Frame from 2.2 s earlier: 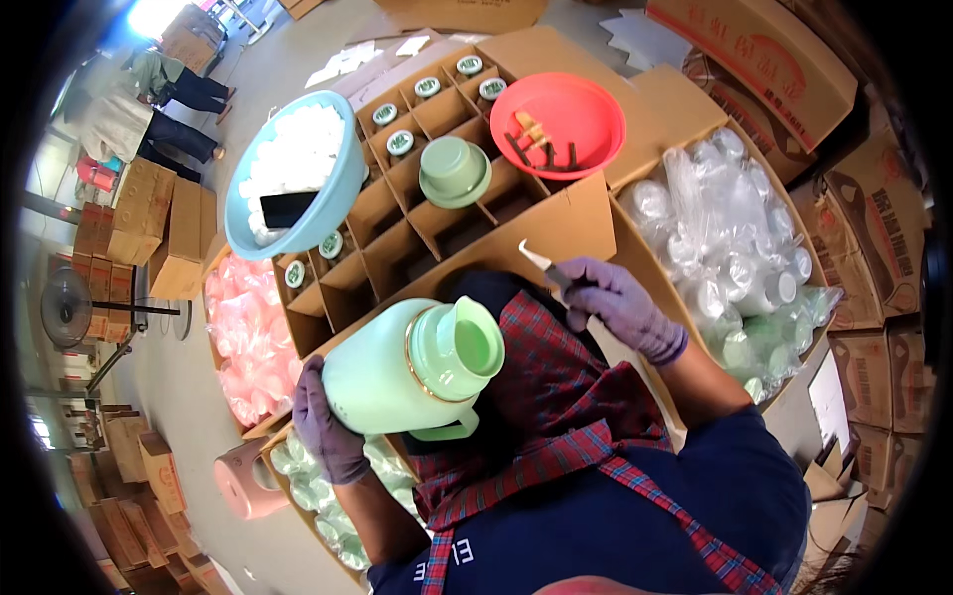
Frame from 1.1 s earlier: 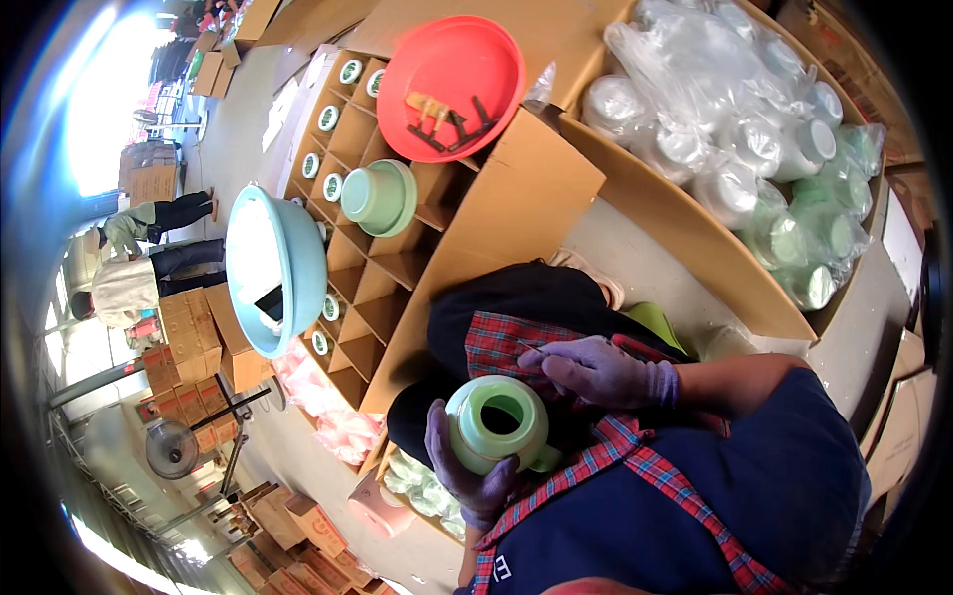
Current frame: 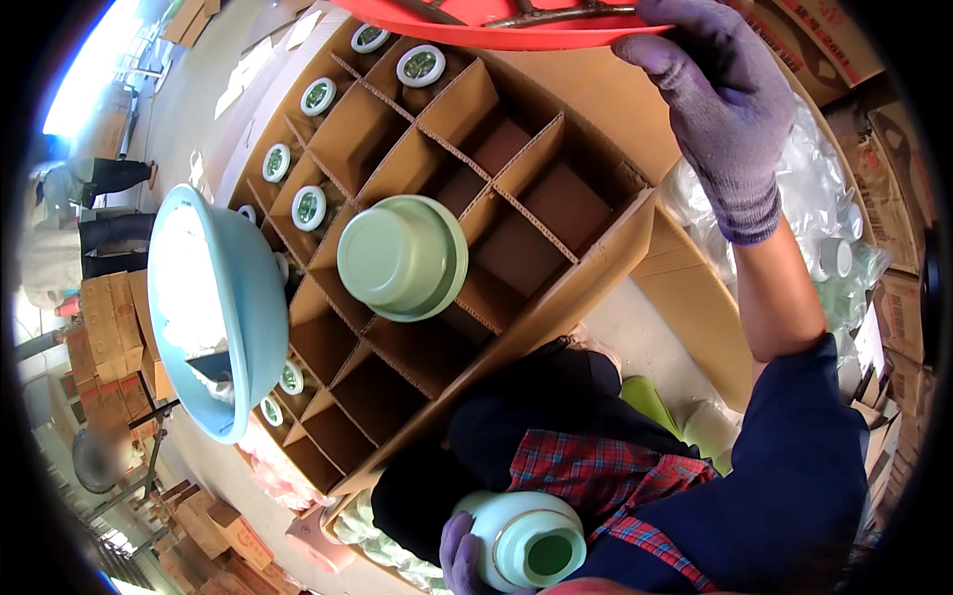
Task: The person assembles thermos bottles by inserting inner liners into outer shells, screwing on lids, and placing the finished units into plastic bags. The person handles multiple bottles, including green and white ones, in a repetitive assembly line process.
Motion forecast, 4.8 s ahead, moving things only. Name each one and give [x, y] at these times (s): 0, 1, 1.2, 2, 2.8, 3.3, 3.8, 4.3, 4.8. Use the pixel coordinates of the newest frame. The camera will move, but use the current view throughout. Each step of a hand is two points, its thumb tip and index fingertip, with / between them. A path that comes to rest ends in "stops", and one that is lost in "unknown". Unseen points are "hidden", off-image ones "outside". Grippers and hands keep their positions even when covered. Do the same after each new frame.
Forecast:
green thermos shell with handle: [517, 541] [507, 513] [508, 511] [528, 533] [525, 564] [532, 561] [540, 555] [531, 549] [525, 550]
small dark-handled knife: hidden [718, 128] [720, 197] hidden hidden hidden hidden hidden hidden
red plastic basin: [499, 18] [466, 97] stops
left hand: [533, 582]/[483, 551] [506, 542]/[438, 503] [509, 540]/[437, 501] [553, 562]/[475, 527] [586, 565]/[516, 561] [579, 561]/[511, 560] [553, 575]/[479, 557] [533, 588]/[458, 559] [530, 583]/[442, 552]
right hand: [619, 58]/[645, 17] [653, 110]/[630, 77] [669, 171]/[644, 146] [628, 220]/[623, 198] [620, 199]/[626, 154] [605, 224]/[624, 163] [649, 382]/[656, 374] [675, 366]/[674, 367] [691, 352]/[692, 340]

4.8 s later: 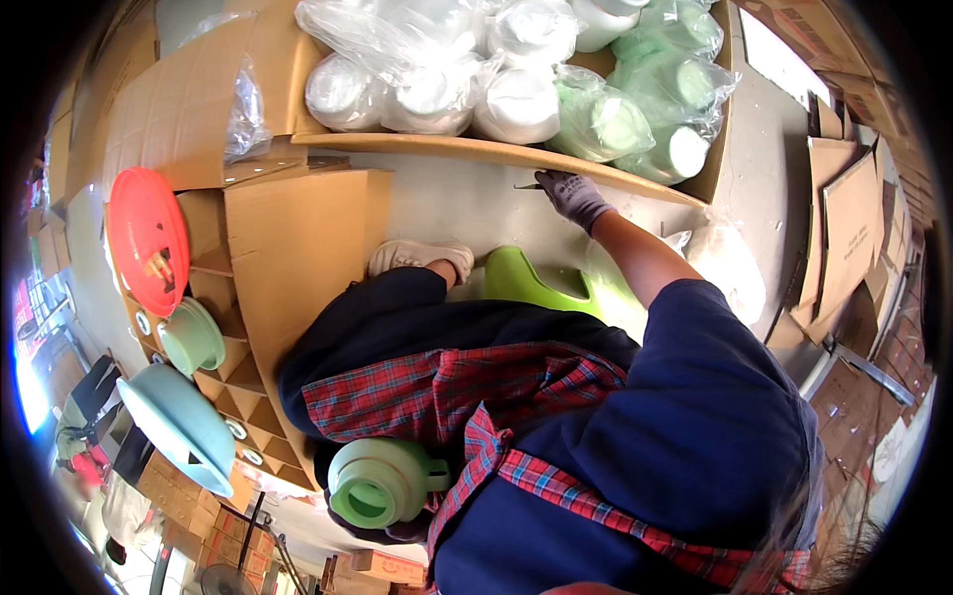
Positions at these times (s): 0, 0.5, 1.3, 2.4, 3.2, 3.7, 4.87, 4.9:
green thermos shell with handle: [380, 480] [376, 480] [394, 488] [383, 486] [387, 484] [415, 499] [436, 512] [436, 511]
thin hooked scraping tool: [532, 186] [541, 244] [430, 465] [370, 457] [287, 373] hidden [429, 516] [428, 517]
left hand: [377, 510]/[319, 500] [373, 515]/[319, 500] [445, 493]/[362, 505] [430, 478]/[353, 492] [403, 504]/[339, 463] [398, 516]/[382, 443] [397, 516]/[423, 441] [397, 516]/[421, 440]
right hand: [545, 190]/[540, 178] [543, 251]/[545, 248] [439, 469]/[437, 452] [381, 448]/[368, 438] [355, 455]/[338, 448] [389, 477]/[368, 466] [434, 493]/[415, 486] [430, 501]/[409, 494]

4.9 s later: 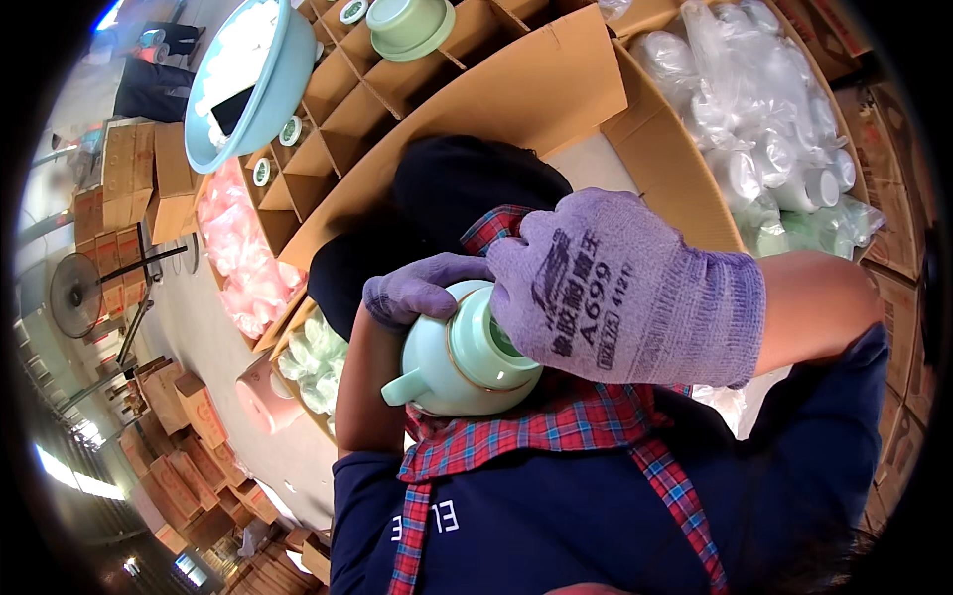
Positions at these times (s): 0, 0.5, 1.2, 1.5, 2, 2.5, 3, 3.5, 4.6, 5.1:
green thermos shell with handle: [466, 353] [468, 352] [431, 369] [427, 385] [380, 246] [390, 255] [386, 246] [382, 240] [395, 292] [428, 292]
thin hooked scraping tool: [510, 331] [534, 300] [536, 387] [544, 405] [546, 41] hidden hidden hidden hidden hidden
green cup lid: [404, 16] [404, 16] [404, 16] [404, 16] [404, 16] [393, 21] outside [401, 20] stops
silver glass liner: [354, 12] [354, 12] [354, 12] [354, 12] [354, 12] [354, 12] [354, 12] [374, 15] [231, 131] [446, 109]
left hand: [446, 312]/[519, 278] [442, 321]/[517, 292] [410, 439]/[422, 345] [349, 366]/[370, 276] [308, 256]/[314, 271] [382, 252]/[374, 229] [368, 260]/[370, 219] [360, 258]/[371, 219] [205, 165]/[171, 160] [445, 292]/[361, 226]
right hand: [553, 307]/[539, 282] [585, 300]/[545, 258] [495, 405]/[463, 397] [499, 423]/[465, 423] [557, 56]/[543, 44] [411, 16]/outside outside [373, 19]/[377, 10] [354, 106]/[345, 46] [467, 68]/[436, 33]

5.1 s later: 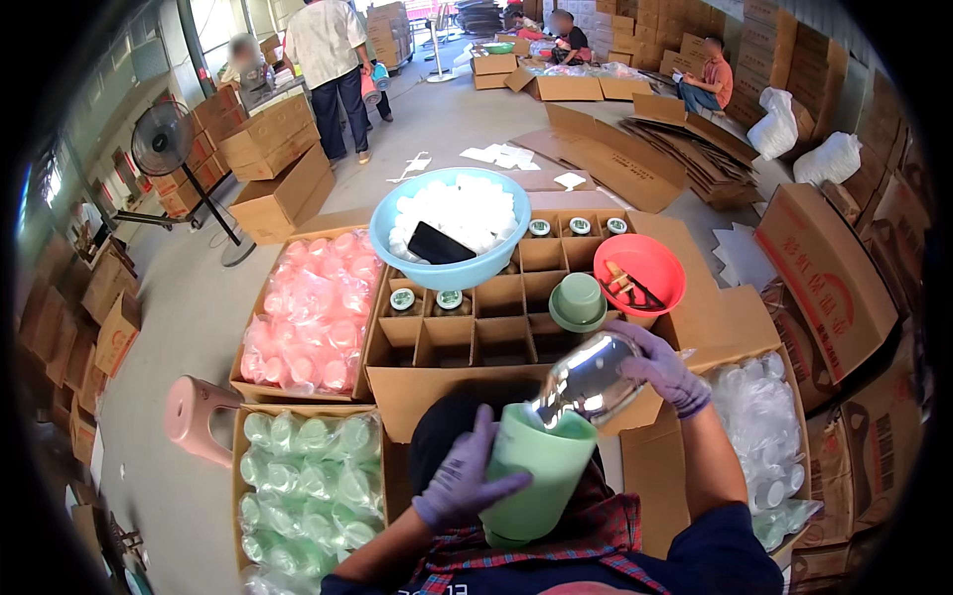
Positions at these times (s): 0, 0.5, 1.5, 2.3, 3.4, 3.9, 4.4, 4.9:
green thermos shell with handle: [536, 473] [563, 497] [548, 446] [521, 455] [516, 475] stops
green cup lid: [579, 296] [579, 296] [579, 296] [638, 247] [644, 269] stops
green round thermos base: [578, 312] [578, 312] [578, 312] [578, 312] [502, 333] [519, 396] [518, 429] [515, 433]
silver glass liner: [591, 381] hidden hidden [515, 436] [519, 443] [519, 443] hidden hidden
left hand: [529, 481]/[484, 408] [500, 510]/[464, 443] [480, 493]/[474, 466] [504, 462]/[509, 427] [509, 361]/[493, 299] [495, 431]/[512, 381] [474, 452]/[507, 438] [487, 432]/[497, 408]
right hand: [621, 368]/[608, 333] [617, 500]/[605, 475] [611, 464]/[602, 439] [626, 264]/[648, 237] [510, 356]/[521, 304] [580, 366]/[568, 339] [566, 438]/[543, 435] [534, 467]/[518, 441]

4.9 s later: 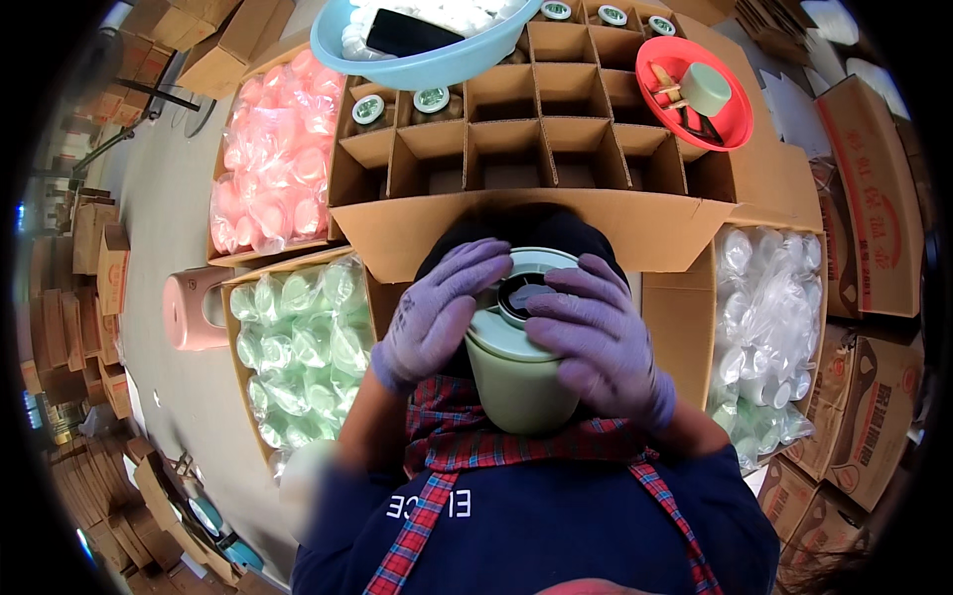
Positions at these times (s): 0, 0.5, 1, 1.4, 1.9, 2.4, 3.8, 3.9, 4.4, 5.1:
green thermos shell with handle: [524, 379] [530, 386] [518, 388] [523, 384] [544, 411] [547, 422] [540, 395] [543, 409] [544, 421] [586, 398]
green round thermos base: [529, 302] [535, 306] [536, 313] [536, 317] [553, 384] [563, 424] [575, 385] [580, 402] [594, 425] [629, 394]
two-pronged metal wrench: [667, 98] [667, 98] [667, 98] [667, 98] [667, 98] [667, 98] [613, 413] [613, 422] [597, 431] [650, 366]
left hand: [488, 315]/[503, 269] [470, 268]/[475, 223] [492, 333]/[514, 279] [460, 278]/[459, 214] [496, 257]/[511, 212] [507, 362]/[507, 359] [534, 319]/[544, 325] [542, 331]/[552, 334] [551, 370]/[552, 357] [567, 448]/[519, 423]
right hand: [553, 376]/[533, 328] [550, 511]/[526, 403] [558, 390]/[565, 281] [560, 436]/[562, 290] [584, 394]/[554, 372] [588, 432]/[577, 409] [636, 438]/[623, 423] [639, 443]/[620, 429] [625, 446]/[609, 431] [644, 373]/[655, 355]

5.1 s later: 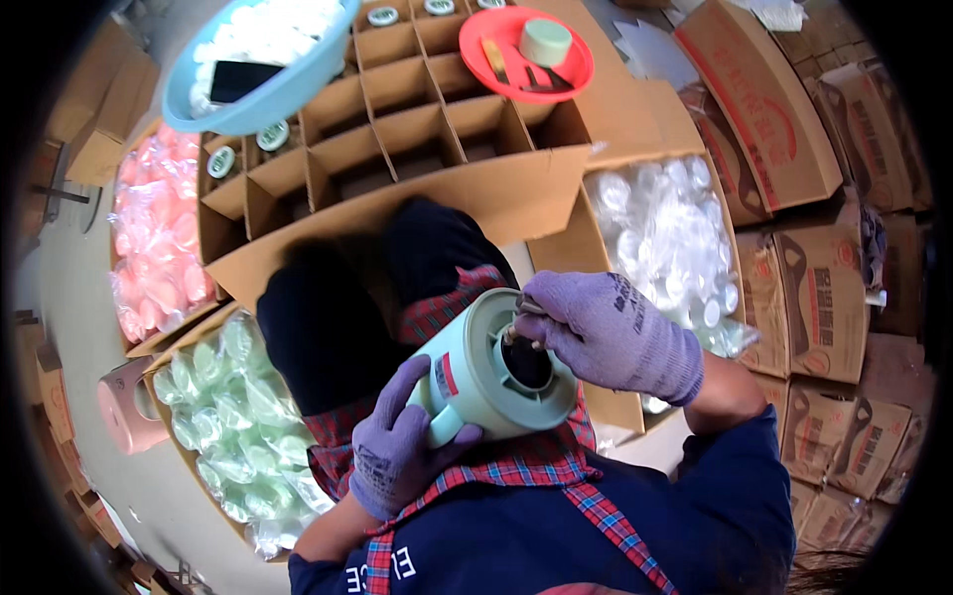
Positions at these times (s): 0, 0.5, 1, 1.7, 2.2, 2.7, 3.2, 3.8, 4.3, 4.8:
green thermos shell with handle: [476, 375] [389, 331] [405, 355] [447, 413] [451, 412] [387, 333] [395, 309] [412, 346] [399, 336] [390, 330]
green cup lid: [545, 42] [545, 42] [545, 42] [545, 42] [545, 42] [545, 42] [545, 42] [555, 49] [528, 67] [528, 67]
green round thermos base: [521, 358] [368, 271] [400, 308] [492, 400] [498, 404] [354, 269] hidden hidden hidden hidden
silver glass liner: hidden hidden hidden hidden hidden hidden [418, 278] [423, 305] [397, 282] [395, 272]
two-pronged metal wrench: [527, 323] [524, 51] [496, 63] [496, 63] [496, 63] [496, 63] [496, 63] [496, 63] hidden hidden
dark T-shaped wrench: [548, 85] [539, 86] [532, 87] [511, 423] [522, 422] [554, 156] [548, 157] [548, 157] hidden hidden
left hand: [478, 430]/[420, 419] [339, 358]/[325, 327] [352, 375]/[344, 357] [412, 373]/[408, 370] [399, 407]/[397, 397] [337, 407]/[348, 378] [344, 351]/[332, 363] [348, 381]/[366, 350] [336, 375]/[352, 328] [338, 362]/[352, 328]
right hand: [521, 331]/[528, 310] [515, 57]/[524, 51] [546, 91]/[547, 83] [545, 413]/[518, 403] [520, 415]/[508, 391] [547, 135]/[551, 117] [547, 128]/[559, 114] [553, 67]/[573, 37] [361, 24]/[352, 10] [294, 63]/[289, 27]

